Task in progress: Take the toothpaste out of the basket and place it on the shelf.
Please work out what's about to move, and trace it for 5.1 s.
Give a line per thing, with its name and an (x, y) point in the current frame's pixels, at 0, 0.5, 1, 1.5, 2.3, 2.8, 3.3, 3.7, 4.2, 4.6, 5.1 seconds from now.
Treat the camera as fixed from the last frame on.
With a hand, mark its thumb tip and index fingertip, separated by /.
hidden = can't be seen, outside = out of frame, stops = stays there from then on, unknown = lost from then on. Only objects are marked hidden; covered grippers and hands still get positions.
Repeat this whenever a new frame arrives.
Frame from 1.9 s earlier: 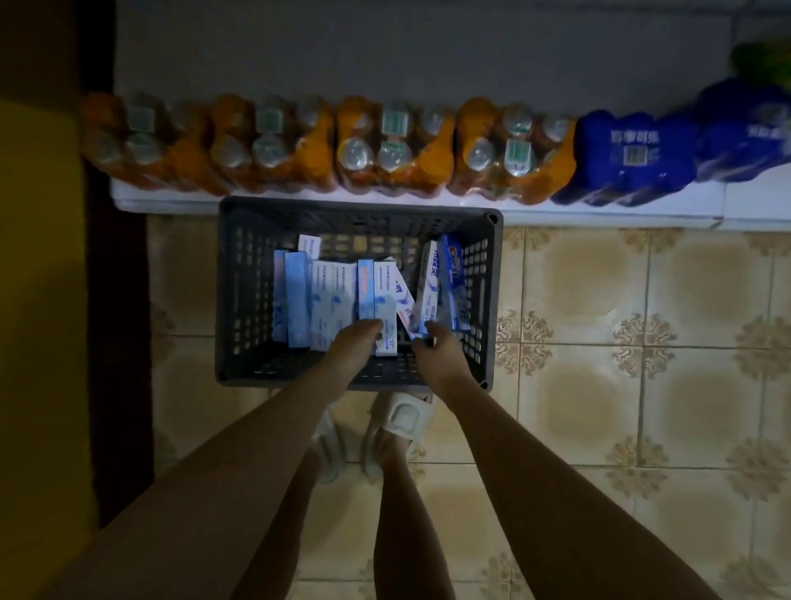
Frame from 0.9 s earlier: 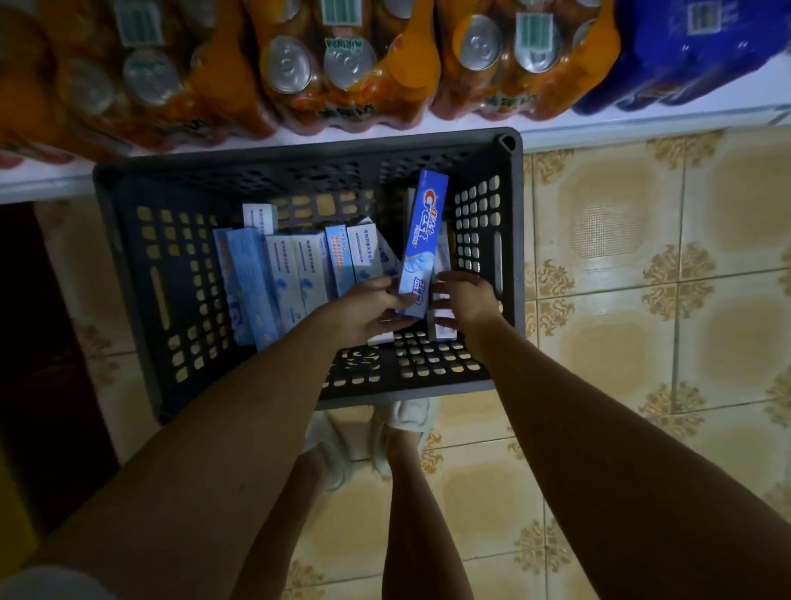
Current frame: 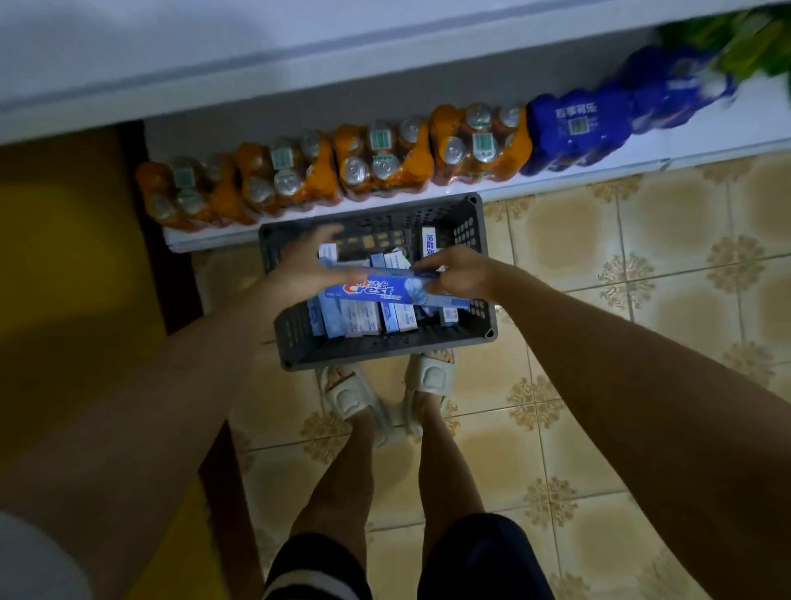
blue Crest toothpaste box: (395, 291) (344, 157) hidden hidden hidden hidden hidden hidden hidden hidden hidden
left hand: (368, 275)/(342, 230) (256, 170)/(261, 151) unknown
right hand: (430, 284)/(416, 269) (458, 125)/(435, 84) unknown

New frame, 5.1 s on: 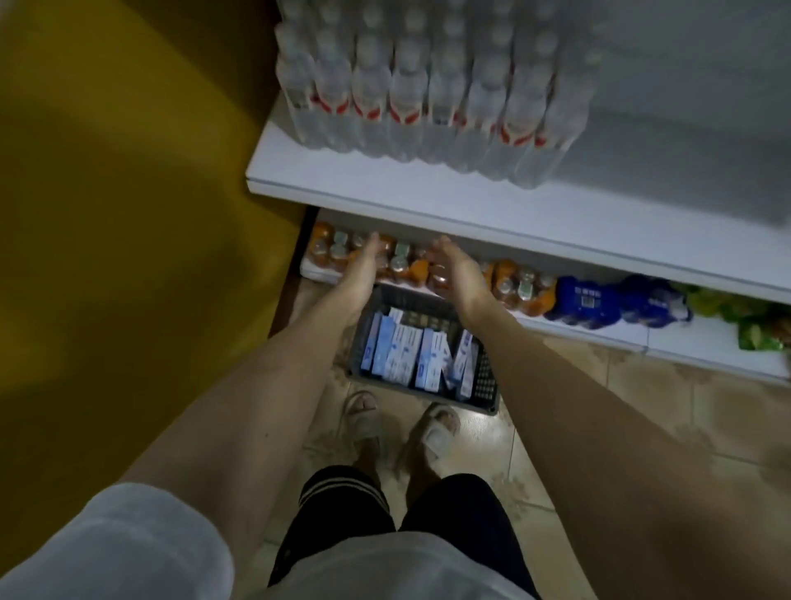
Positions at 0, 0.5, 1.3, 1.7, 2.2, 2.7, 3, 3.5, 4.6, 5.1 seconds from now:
blue Crest toothpaste box: (424, 358) (424, 358) (423, 355) (425, 344) (427, 331) (404, 311) (394, 285) (345, 59) hidden hidden
left hand: (379, 237)/(391, 248) (416, 342)/(409, 349) (423, 374)/(418, 368) (427, 360)/(420, 351) (417, 325)/(414, 322) (380, 274)/(386, 285) (355, 225)/(371, 245) outside unknown
right hand: (441, 240)/(428, 245) (439, 342)/(433, 345) (426, 375)/(422, 365) (440, 355)/(439, 351) (421, 327)/(424, 327) (403, 296)/(394, 315) (383, 268)/(382, 284) (388, 62)/(383, 105) unknown

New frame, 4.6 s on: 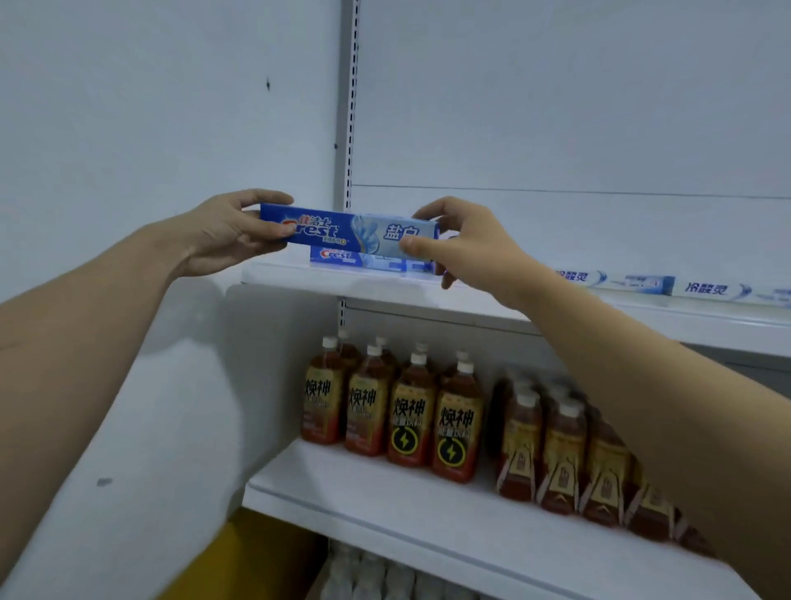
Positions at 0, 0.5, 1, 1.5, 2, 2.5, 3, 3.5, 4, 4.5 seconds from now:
blue Crest toothpaste box: (350, 231) (342, 254) (353, 255) stops
left hand: (292, 235)/(294, 208) (311, 254)/(304, 239) (327, 257)/(318, 241) (346, 215)/(331, 223) (395, 252)/(401, 259) (379, 531)/(391, 523) outside outside outside outside
right hand: (404, 245)/(413, 228) (387, 258)/(390, 246) (394, 260)/(404, 243) (440, 230)/(440, 239) (495, 259)/(469, 250) (492, 555)/(469, 537) outside outside outside outside

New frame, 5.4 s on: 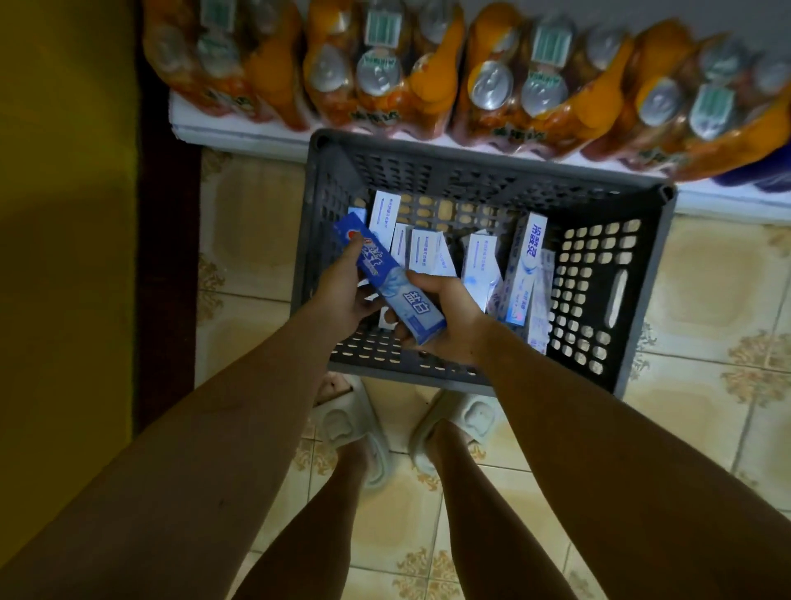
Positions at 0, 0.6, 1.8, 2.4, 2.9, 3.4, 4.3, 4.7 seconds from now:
blue Crest toothpaste box: (391, 278) (351, 165) hidden hidden hidden hidden hidden hidden
left hand: (368, 237)/(382, 256) (252, 120)/(281, 137) unknown
right hand: (408, 273)/(391, 299) (479, 138)/(467, 165) unknown

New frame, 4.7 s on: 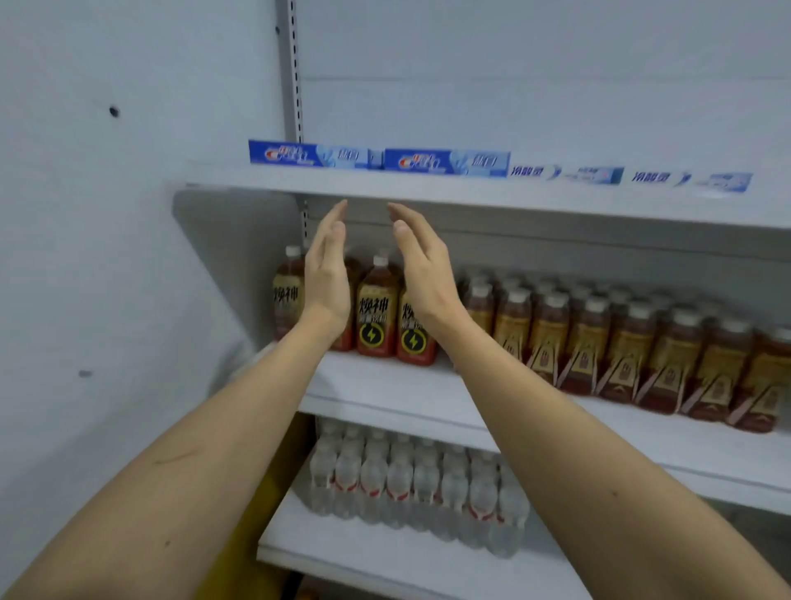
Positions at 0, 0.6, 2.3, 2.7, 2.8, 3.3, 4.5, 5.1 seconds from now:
blue Crest toothpaste box: hidden outside outside outside outside outside outside (318, 565)
left hand: (341, 228)/(348, 208) (329, 467)/(348, 461) unknown
right hand: (398, 230)/(388, 213) (408, 488)/(403, 472) outside outside outside outside outside (371, 573)/(360, 564)

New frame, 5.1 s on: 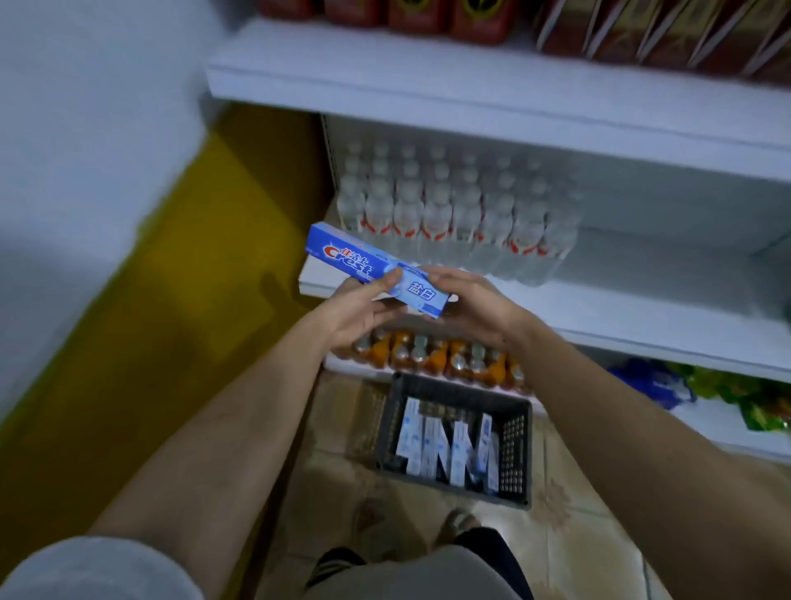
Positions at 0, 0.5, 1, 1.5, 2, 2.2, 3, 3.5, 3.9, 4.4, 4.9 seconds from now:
blue Crest toothpaste box: (377, 270) outside hidden hidden outside outside outside outside outside hidden hidden
left hand: (393, 266)/(396, 265) outside unknown
right hand: (433, 277)/(419, 271) outside unknown

